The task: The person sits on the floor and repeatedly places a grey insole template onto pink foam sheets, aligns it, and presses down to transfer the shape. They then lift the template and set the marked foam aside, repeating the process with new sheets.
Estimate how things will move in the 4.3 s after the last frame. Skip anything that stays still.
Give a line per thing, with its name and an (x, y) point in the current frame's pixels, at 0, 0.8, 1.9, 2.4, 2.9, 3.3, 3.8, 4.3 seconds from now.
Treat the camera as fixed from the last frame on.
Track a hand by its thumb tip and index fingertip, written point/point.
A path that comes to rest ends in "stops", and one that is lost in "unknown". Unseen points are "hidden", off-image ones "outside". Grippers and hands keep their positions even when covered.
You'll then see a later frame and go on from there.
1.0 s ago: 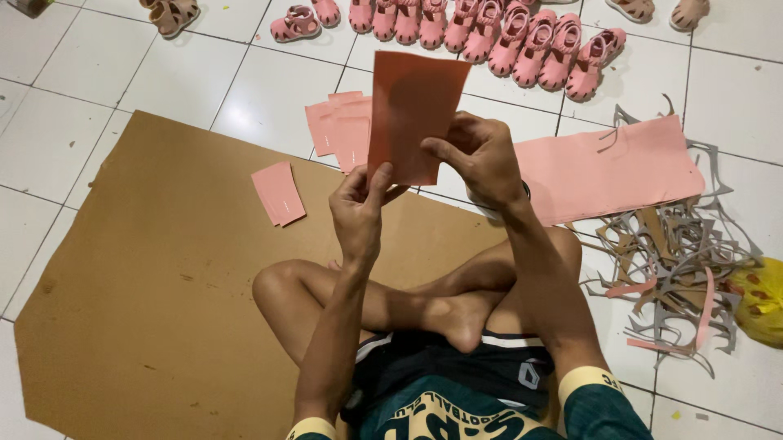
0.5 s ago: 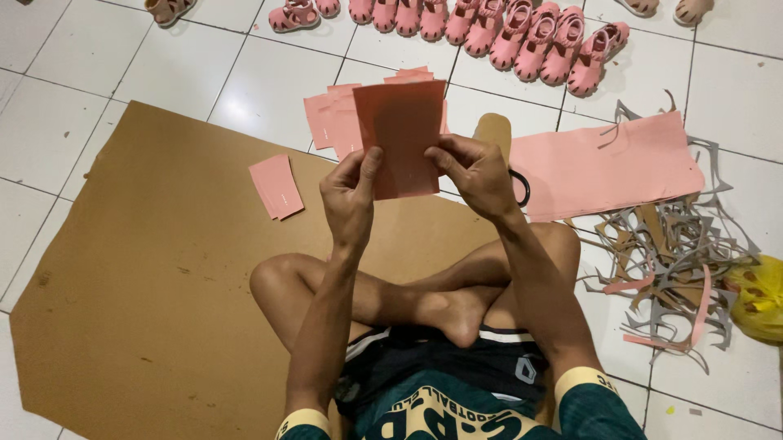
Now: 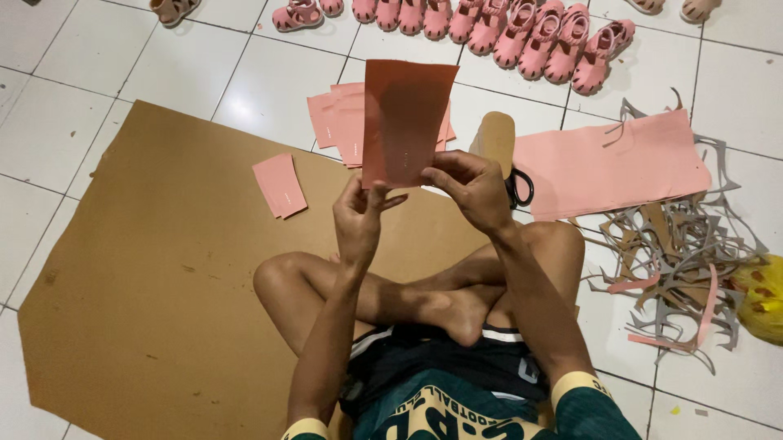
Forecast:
pink foam sheet piece: (405, 122) (410, 124) (479, 40) (475, 67) (422, 151) (419, 167) (420, 182) (408, 206)
left hand: (377, 181)/(389, 171) (397, 188)/(398, 178) (460, 112)/(462, 116) (454, 145)/(455, 150) (424, 211)/(418, 197) (415, 217)/(415, 209) (405, 227)/(408, 225) (390, 237)/(377, 210)
right hand: (430, 173)/(425, 164) (441, 165)/(431, 158) (548, 14)/(555, 10) (519, 47)/(523, 23) (445, 138)/(445, 125) (443, 147)/(449, 121) (452, 138)/(454, 124) (410, 228)/(429, 204)

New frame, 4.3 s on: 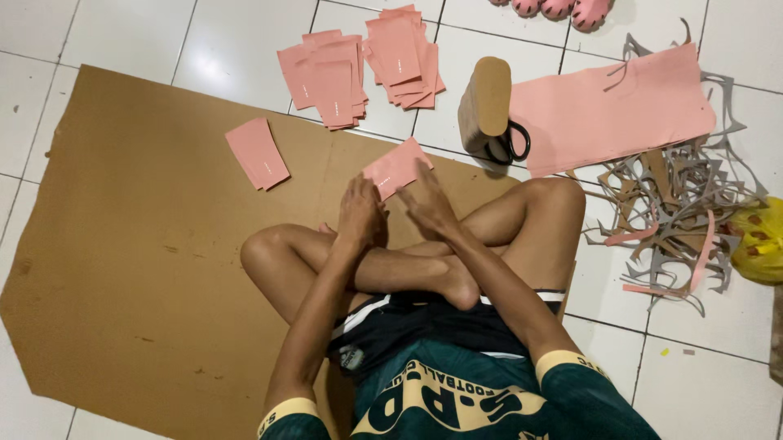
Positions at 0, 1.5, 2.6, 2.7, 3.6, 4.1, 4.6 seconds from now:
left hand: (381, 202)/(365, 175) (406, 230)/(381, 185) (401, 226)/(396, 201) (401, 228)/(398, 199) (406, 245)/(396, 202) (407, 219)/(392, 194) (385, 186)/(369, 163)
right hand: (402, 192)/(420, 165) (410, 167)/(410, 137) (371, 188)/(377, 150) (365, 173)/(373, 136) (383, 163)/(395, 127) (411, 127)/(399, 125) (388, 197)/(399, 164)

